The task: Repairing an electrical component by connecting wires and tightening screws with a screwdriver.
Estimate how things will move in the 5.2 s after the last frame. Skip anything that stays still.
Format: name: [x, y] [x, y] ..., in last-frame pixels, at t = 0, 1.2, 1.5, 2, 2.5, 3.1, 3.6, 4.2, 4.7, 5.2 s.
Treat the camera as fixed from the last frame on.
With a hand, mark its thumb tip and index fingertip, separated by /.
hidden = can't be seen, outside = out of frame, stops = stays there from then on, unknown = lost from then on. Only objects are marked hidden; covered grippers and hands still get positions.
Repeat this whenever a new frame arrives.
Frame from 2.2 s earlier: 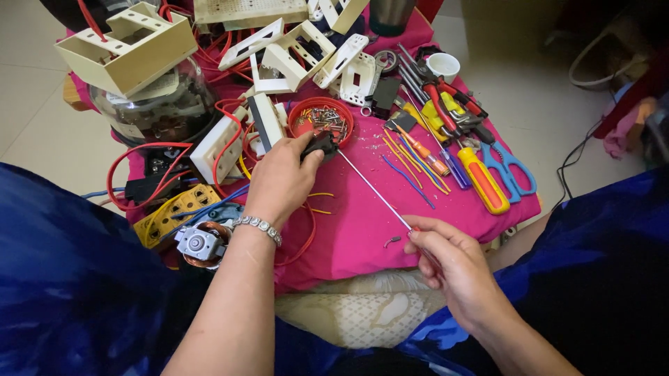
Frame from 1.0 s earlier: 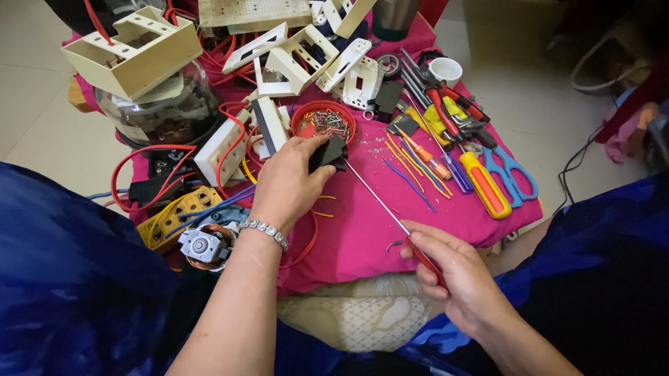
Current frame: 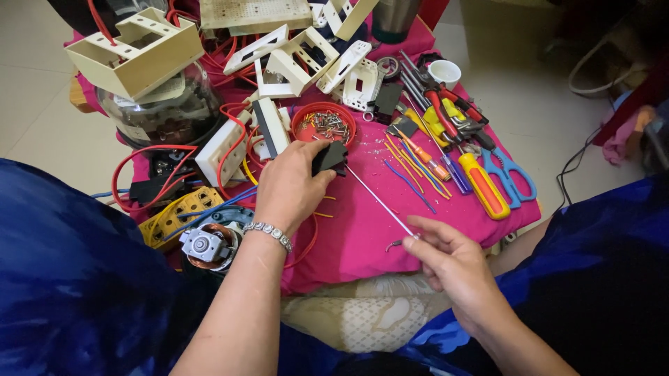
right hand: [406, 242]/[405, 219] [414, 226]/[399, 232] [408, 244]/[408, 222] [409, 240]/[409, 221] [415, 238]/[405, 228] [414, 239]/[410, 220] [415, 239]/[407, 225] [413, 239]/[408, 233] [404, 248]/[410, 228] [405, 251]/[406, 228]

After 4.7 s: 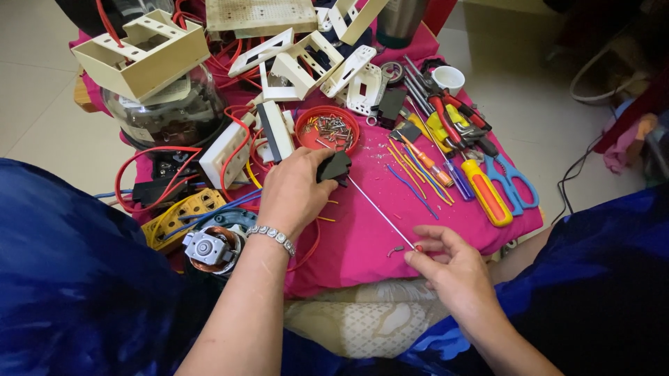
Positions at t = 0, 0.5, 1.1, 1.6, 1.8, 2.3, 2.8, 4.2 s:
long red-handled screwdriver: [399, 233] [402, 236] [389, 196] [365, 196] stops
black switch with blue wires: [334, 166] [335, 169] [335, 165] [348, 171] [356, 186] [383, 155] [330, 157] [328, 160]
left hand: [332, 184]/[333, 152] [333, 187]/[333, 153] [335, 171]/[338, 148] [342, 168]/[350, 158] [350, 184]/[355, 172] [376, 170]/[361, 159] [334, 145]/[316, 134] [329, 145]/[321, 147]
right hand: [406, 253]/[412, 233] [408, 256]/[409, 233] [398, 211]/[408, 184] [360, 198]/[368, 141] [366, 204]/[356, 168] [369, 177]/[387, 166] [413, 173]/[411, 161] [417, 189]/[419, 181]

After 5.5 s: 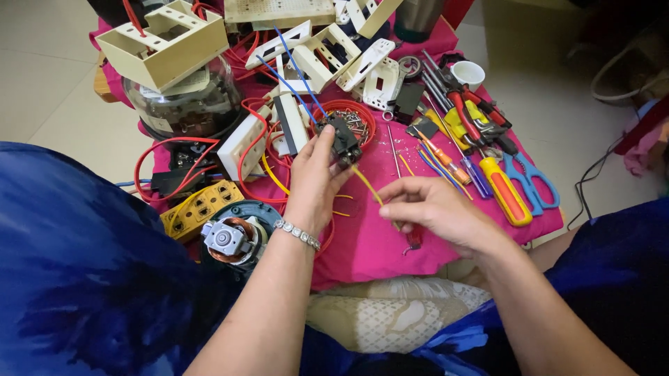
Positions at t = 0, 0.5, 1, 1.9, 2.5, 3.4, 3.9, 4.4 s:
long red-handled screwdriver: [399, 174] [399, 174] [399, 174] [399, 174] [403, 184] [429, 159] [437, 165] [438, 164]
black switch with blue wires: [342, 140] [343, 138] [344, 138] [353, 137] [358, 140] [401, 177] [406, 172] [405, 157]
short yellow wire: [371, 190] [372, 199] [371, 199] [373, 194] [356, 202] [370, 231] [377, 186] [374, 160]
left hand: [333, 124]/[332, 132] [335, 126]/[334, 130] [336, 127]/[336, 129] [352, 130]/[333, 126] [364, 138]/[342, 126] [396, 164]/[395, 162] [376, 196]/[375, 167] [371, 166]/[373, 163]
right hand: [384, 216]/[376, 202] [378, 219]/[373, 207] [376, 214]/[369, 205] [376, 211]/[376, 200] [389, 210]/[402, 191] [403, 163]/[404, 167] [413, 153]/[415, 166] [422, 146]/[411, 155]

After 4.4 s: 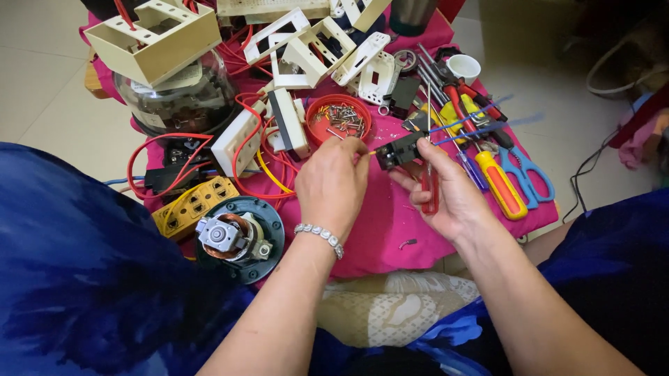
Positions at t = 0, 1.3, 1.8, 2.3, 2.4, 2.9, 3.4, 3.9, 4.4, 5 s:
long red-handled screwdriver: [430, 154] [410, 149] [406, 160] [451, 212] [439, 217] [406, 217] [403, 214] [403, 214] [402, 217] [402, 223]
black switch with blue wires: [400, 150] [382, 151] [375, 150] [353, 148] [352, 150] [354, 149] [356, 149] stops
short yellow wire: [369, 154] [316, 151] [309, 153] [294, 155] [293, 157] [295, 157] [295, 157] [297, 155] stops
left hand: [366, 159]/[368, 157] [351, 137]/[363, 129] [342, 139]/[356, 134] [320, 142]/[335, 136] [319, 144]/[334, 137] [326, 147]/[337, 136] [326, 147]/[338, 136] [326, 146]/[338, 134] [327, 145]/[341, 132] [330, 144]/[344, 130]
right hand: [416, 139]/[406, 149] [398, 145]/[397, 160] [396, 147]/[395, 165] [455, 237]/[453, 219] [443, 247]/[439, 224] [415, 238]/[404, 212] [415, 235]/[405, 210] [417, 231]/[405, 209] [419, 226]/[400, 212] [413, 225]/[408, 243]

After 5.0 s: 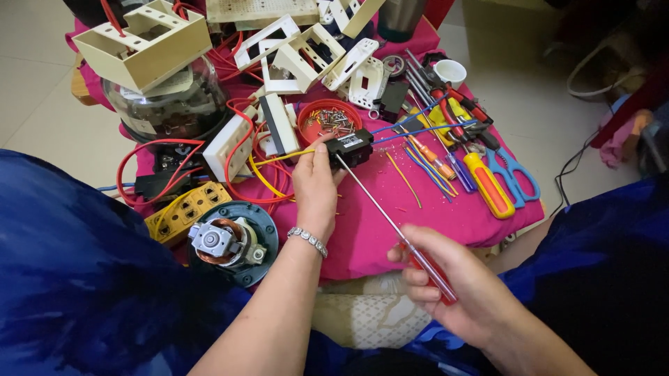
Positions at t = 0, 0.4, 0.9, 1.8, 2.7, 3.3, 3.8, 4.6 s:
right hand: [404, 227]/[400, 245] [407, 221]/[398, 244] [397, 243]/[397, 239] [398, 244]/[397, 237] [396, 242]/[399, 232] [396, 241]/[389, 226] [412, 222]/[393, 226] [402, 233]/[384, 215]

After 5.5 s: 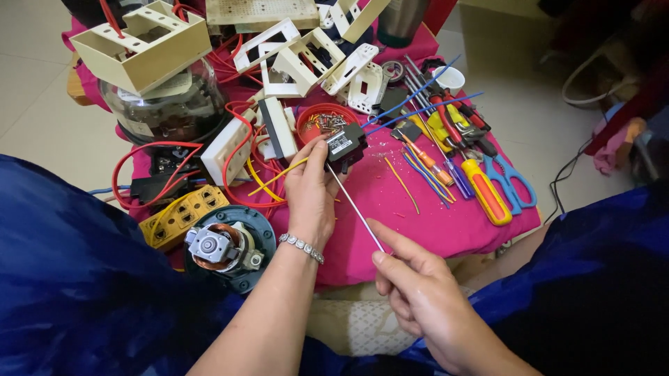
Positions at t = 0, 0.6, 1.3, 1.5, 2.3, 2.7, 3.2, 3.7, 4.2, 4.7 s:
long red-handled screwdriver: [376, 241] [384, 239] [378, 235] [381, 232] [441, 176] [421, 179] [424, 181] [401, 177] [380, 181] [423, 147]
black switch with blue wires: [345, 145] [349, 142] [340, 136] [345, 140] [341, 135] [347, 144] [350, 155] [348, 156] [349, 148] [361, 138]
short yellow wire: [281, 173] [283, 172] [279, 174] [280, 171] [279, 171] [290, 178] [299, 189] [297, 192] [301, 180] [304, 172]
short yellow wire: [403, 184] [403, 184] [403, 184] [403, 184] [403, 184] [402, 184] [410, 177] [374, 176] [352, 189] [356, 195]
left hand: [321, 143]/[322, 138] [325, 142]/[326, 136] [315, 139]/[315, 133] [321, 139]/[323, 133] [314, 130]/[320, 128] [321, 136]/[330, 139] [326, 145]/[332, 160] [326, 149]/[331, 161] [348, 153]/[339, 154] [347, 150]/[347, 151]
right hand: [374, 255]/[368, 220] [403, 241]/[413, 268] [394, 242]/[372, 223] [405, 233]/[427, 272] [423, 177]/[423, 189] [407, 197]/[415, 196] [405, 190]/[409, 193] [375, 195]/[380, 197] [359, 208]/[364, 204] [400, 167]/[403, 157]

